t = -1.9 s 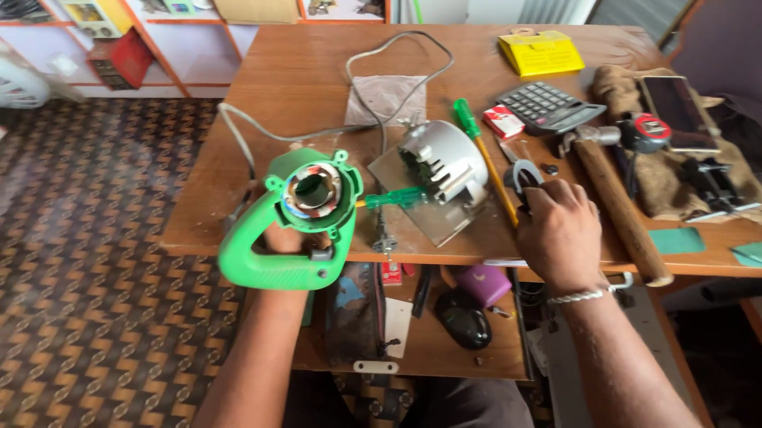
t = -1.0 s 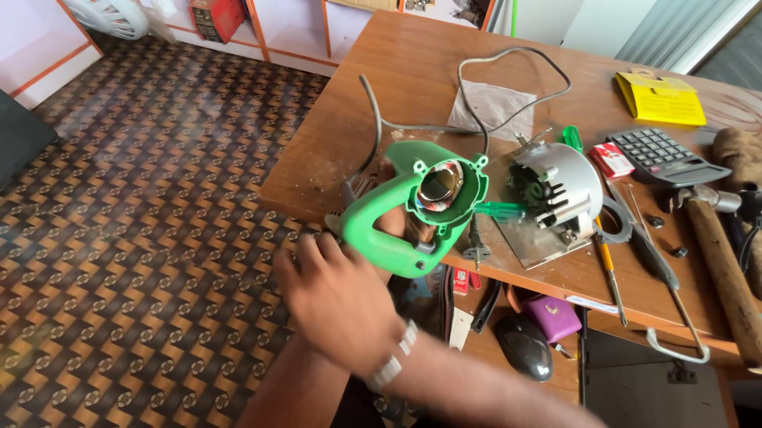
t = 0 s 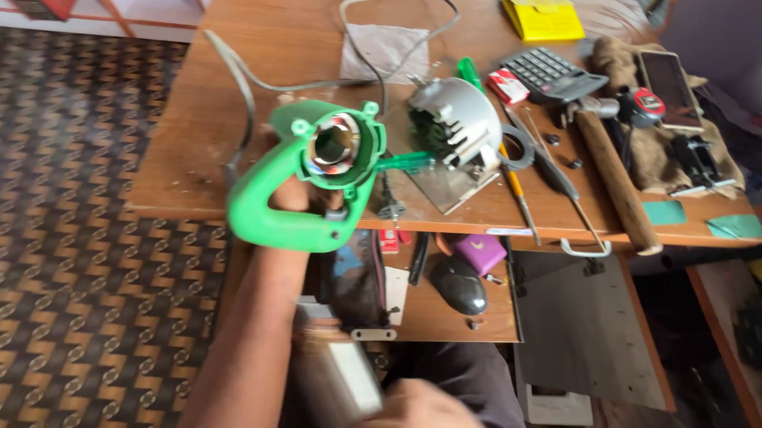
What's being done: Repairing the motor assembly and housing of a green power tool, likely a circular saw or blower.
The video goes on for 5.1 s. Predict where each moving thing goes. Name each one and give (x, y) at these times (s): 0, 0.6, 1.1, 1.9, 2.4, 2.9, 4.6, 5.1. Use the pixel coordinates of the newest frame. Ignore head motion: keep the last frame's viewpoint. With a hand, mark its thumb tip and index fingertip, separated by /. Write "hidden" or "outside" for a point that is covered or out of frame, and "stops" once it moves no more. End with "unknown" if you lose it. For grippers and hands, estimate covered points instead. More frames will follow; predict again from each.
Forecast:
green power tool housing: (310, 176) (283, 180) (324, 154) (293, 192) (310, 198) (309, 193) (323, 194) (324, 195)
motor armature with fan: (339, 371) (425, 280) (422, 287) stops
dark grey plastic ring: (514, 146) (514, 146) (514, 146) (514, 146) (536, 162) (554, 146) (546, 158) (546, 158)
left hand: (264, 243)/(305, 224) (391, 188)/(439, 188) (380, 171)/(435, 177) (379, 126)/(436, 127) (268, 153)/(330, 144) (305, 151)/(366, 146) (283, 155)/(335, 146) (275, 149)/(338, 139)
right hand: (388, 424)/(379, 425) (413, 339)/(418, 330) unknown

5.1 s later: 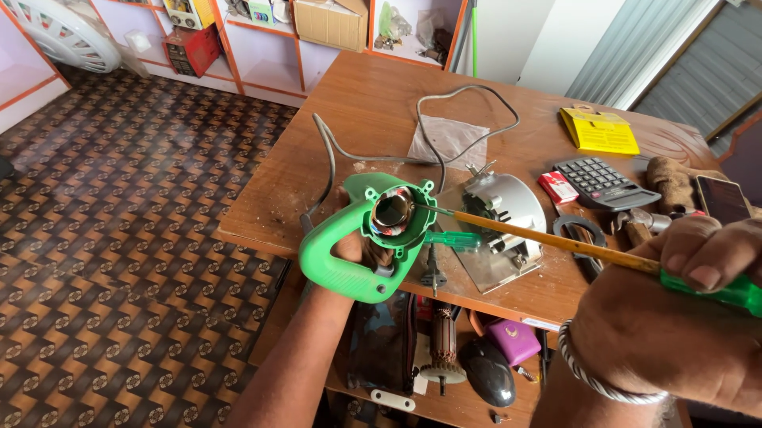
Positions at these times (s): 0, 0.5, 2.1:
long yellow screwdriver with green handle: hidden (589, 256) (597, 276)

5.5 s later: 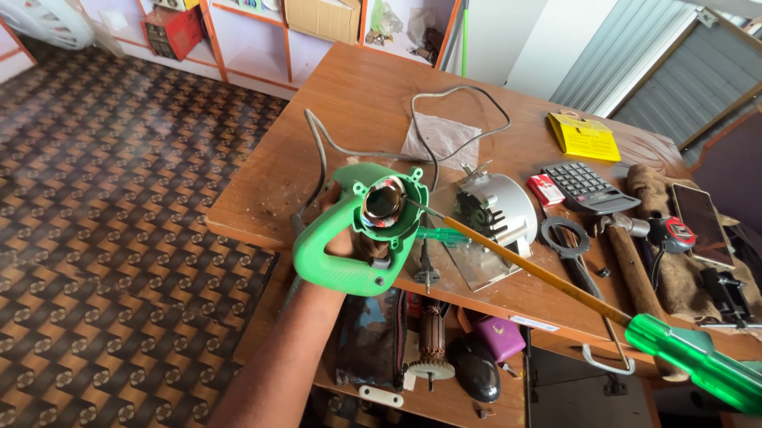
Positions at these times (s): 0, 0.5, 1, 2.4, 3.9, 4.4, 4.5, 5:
green power tool housing: (361, 228) (361, 235) (355, 226) (353, 223) (344, 244) (375, 238) (368, 237) (363, 233)
long yellow screwdriver with green handle: hidden hidden (582, 234) (607, 243) (571, 234) (536, 237) (543, 242) (546, 245)
left hand: (337, 178)/(376, 181) (294, 223)/(329, 224) (314, 241)/(347, 241) (309, 221)/(345, 222) (335, 186)/(376, 192) (351, 204)/(369, 213) (345, 209)/(358, 219) (306, 220)/(314, 220)

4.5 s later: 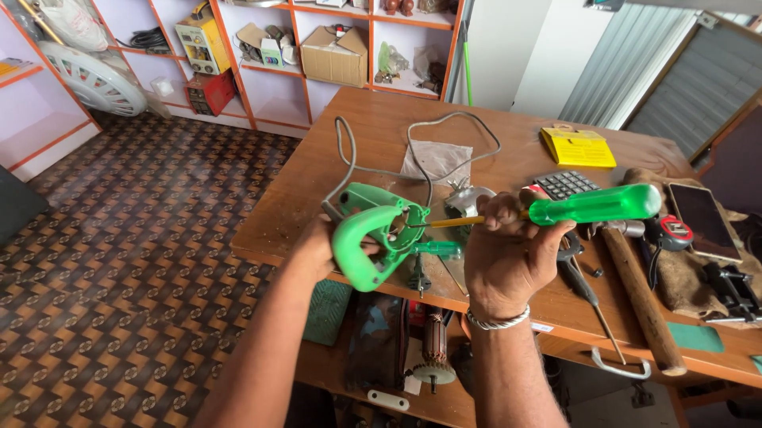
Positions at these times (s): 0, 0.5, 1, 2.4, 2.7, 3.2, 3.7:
small metal washer: hidden hidden (325, 248) (325, 248) (330, 247) (325, 303) (320, 356)
left hand: (356, 212)/(369, 222) (323, 224)/(330, 224) (330, 316)/(325, 306) (293, 282)/(289, 273) (321, 244)/(329, 238) (319, 260)/(321, 250) (323, 351)/(320, 347)
right hand: (577, 227)/(540, 197) (579, 233)/(525, 209) (564, 238)/(518, 220) (571, 233)/(520, 231) (567, 230)/(513, 229) (570, 234)/(517, 221) (565, 236)/(510, 229)

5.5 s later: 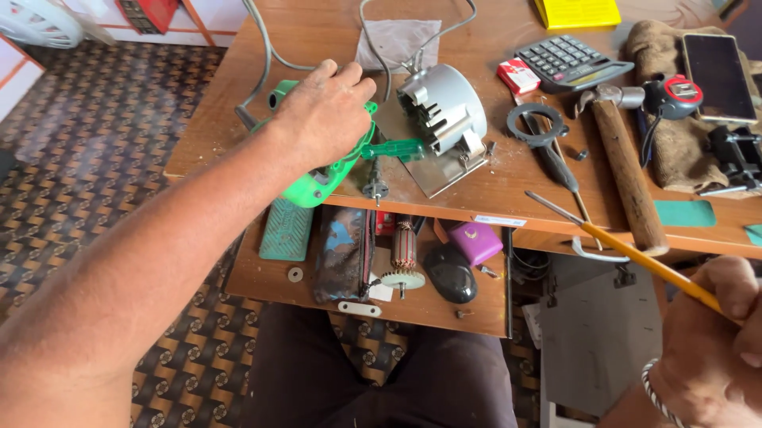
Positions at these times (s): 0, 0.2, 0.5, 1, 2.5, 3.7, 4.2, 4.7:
green power tool housing: (324, 155) (318, 153) (300, 97) (269, 90) (272, 88) outside outside (244, 33)
long yellow screwdriver with green handle: hidden (660, 274) (656, 272) hidden (513, 5) stops
left hand: (342, 125)/(336, 124) (332, 121)/(340, 114) (298, 61)/(321, 56) (262, 52)/(284, 44) (291, 53)/(279, 40) outside outside (270, 31)/outside

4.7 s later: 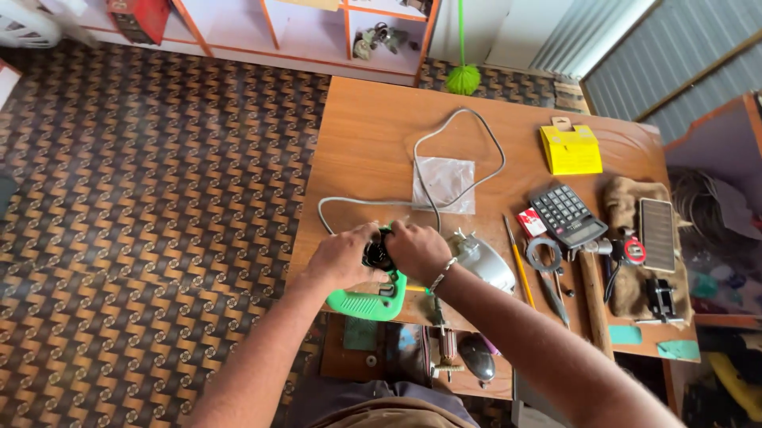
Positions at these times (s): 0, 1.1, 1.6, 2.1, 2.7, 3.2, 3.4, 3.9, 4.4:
green power tool housing: (371, 279) (356, 268) (351, 271) (353, 275) (350, 274) (353, 267) (355, 268) (358, 271) (362, 269)
left hand: (387, 280)/(376, 223) (365, 270)/(368, 229) (361, 276)/(369, 231) (363, 278)/(369, 233) (361, 277)/(368, 229) (361, 278)/(363, 231) (364, 275)/(365, 232) stops
right hand: (394, 248)/(397, 247) (387, 251)/(392, 248) (385, 254)/(391, 247) (386, 257)/(393, 247) (384, 258)/(392, 247) (429, 273)/(431, 268) (418, 330)/(418, 328) (399, 313)/(406, 296) (447, 317)/(456, 306)

